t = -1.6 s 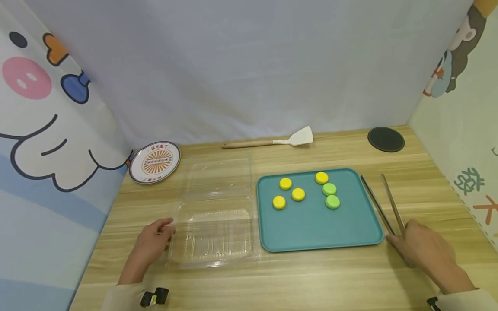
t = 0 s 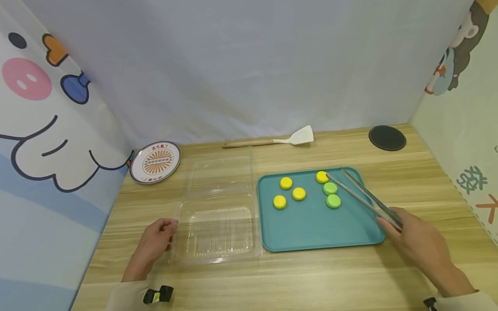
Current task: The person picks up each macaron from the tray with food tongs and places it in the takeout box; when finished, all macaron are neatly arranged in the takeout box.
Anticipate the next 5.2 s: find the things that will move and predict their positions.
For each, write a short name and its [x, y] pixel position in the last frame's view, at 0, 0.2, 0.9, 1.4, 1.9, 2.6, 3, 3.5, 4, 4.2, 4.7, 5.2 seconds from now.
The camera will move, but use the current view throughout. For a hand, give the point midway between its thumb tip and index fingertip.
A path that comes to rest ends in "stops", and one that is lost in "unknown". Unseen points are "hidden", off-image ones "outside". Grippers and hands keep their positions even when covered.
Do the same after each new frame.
metal food tongs: [372, 203] [367, 203] [356, 196] [348, 196] [336, 194] [297, 206] [279, 213] [271, 214] [271, 212] [273, 213] [281, 215] [295, 212]
yellow macaron: [322, 177] [322, 177] [322, 177] [315, 177] [299, 174] [256, 192] [238, 204] [237, 211] [241, 208] stops
right hand: [371, 213] [365, 212] [358, 210] [352, 210] [342, 210] [305, 217] [286, 218] [275, 217] [276, 216] [277, 216] [285, 218] [302, 219]

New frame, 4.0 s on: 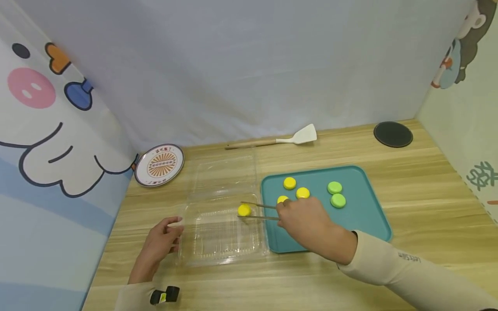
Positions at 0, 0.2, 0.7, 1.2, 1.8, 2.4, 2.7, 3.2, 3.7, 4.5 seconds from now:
metal food tongs: [275, 213] [276, 214] [284, 216] [299, 213] [345, 210] [342, 217] [341, 215] [321, 216] [297, 225] [279, 234]
yellow macaron: [303, 194] [303, 194] [303, 194] [303, 194] [303, 194] [302, 194] [300, 191] [274, 197] [247, 222] [245, 242]
right hand: [279, 217] [280, 217] [288, 218] [306, 220] [345, 221] [345, 223] [344, 221] [327, 225] [300, 228] [284, 236]

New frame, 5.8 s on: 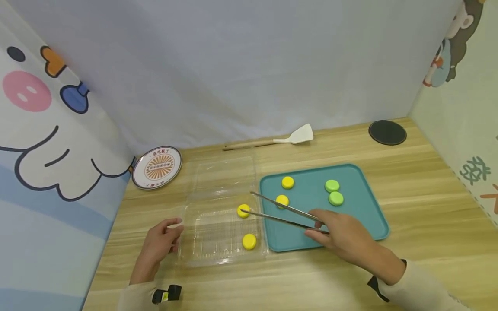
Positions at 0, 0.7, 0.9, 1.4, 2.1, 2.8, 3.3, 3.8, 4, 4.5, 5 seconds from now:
metal food tongs: [294, 217] [314, 212] [317, 215] [318, 218] [313, 210] [279, 216] [265, 219] [260, 219] [260, 219] [261, 218] [274, 210]
yellow macaron: [282, 201] [282, 201] [282, 201] [282, 202] [273, 193] [237, 204] [226, 213] stops
right hand: [299, 222] [316, 219] [319, 222] [321, 224] [317, 220] [286, 221] [270, 224] [265, 223] [265, 223] [265, 221] [280, 216]

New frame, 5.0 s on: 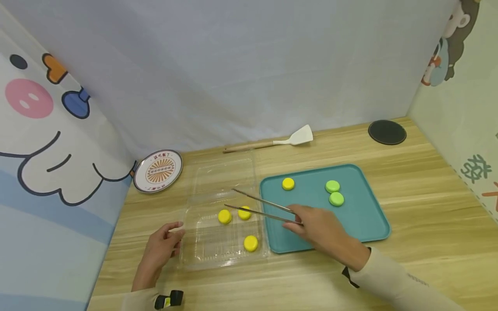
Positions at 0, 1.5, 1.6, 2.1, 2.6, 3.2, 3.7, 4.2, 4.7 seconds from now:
metal food tongs: [275, 211] [379, 229] [377, 230] [362, 223] [334, 218] [298, 220] [274, 233] [265, 241] [266, 242]
green macaron: [336, 199] [336, 199] [334, 200] [317, 197] [287, 195] [251, 207] [229, 232] [226, 246] [226, 246]
right hand: [281, 217] [378, 239] [376, 240] [363, 237] [334, 226] [303, 227] [280, 234] [273, 243] [273, 242]

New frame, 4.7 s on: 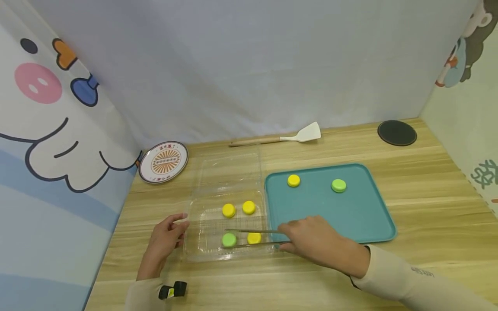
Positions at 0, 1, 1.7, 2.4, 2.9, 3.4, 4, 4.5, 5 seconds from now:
metal food tongs: [270, 238] [304, 209] [356, 206] [377, 207] [376, 207] [348, 200] [293, 200] [252, 214] [244, 216]
green macaron: [338, 186] [338, 186] [338, 186] [338, 186] [335, 184] [305, 178] [251, 185] [214, 210] [210, 217]
right hand: [277, 238] [309, 218] [356, 217] [376, 215] [374, 217] [347, 210] [300, 210] [260, 218] [250, 219]

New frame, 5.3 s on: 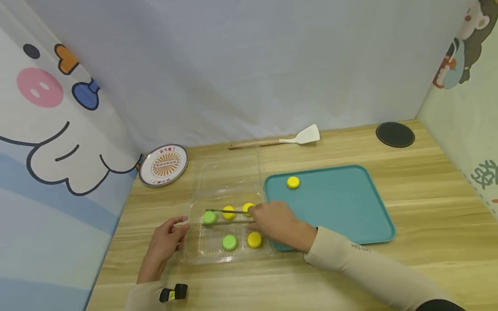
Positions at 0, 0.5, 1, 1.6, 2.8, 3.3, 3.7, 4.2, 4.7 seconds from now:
metal food tongs: [244, 218] [250, 215] [264, 206] [295, 197] [329, 198] [311, 196] [285, 205] [259, 228] [247, 237]
yellow macaron: [293, 182] [293, 182] [293, 182] [293, 182] [292, 183] [270, 180] [243, 195] [218, 225] [208, 242]
right hand: [250, 220] [257, 218] [270, 211] [300, 207] [333, 208] [317, 206] [292, 214] [268, 229] [256, 240]

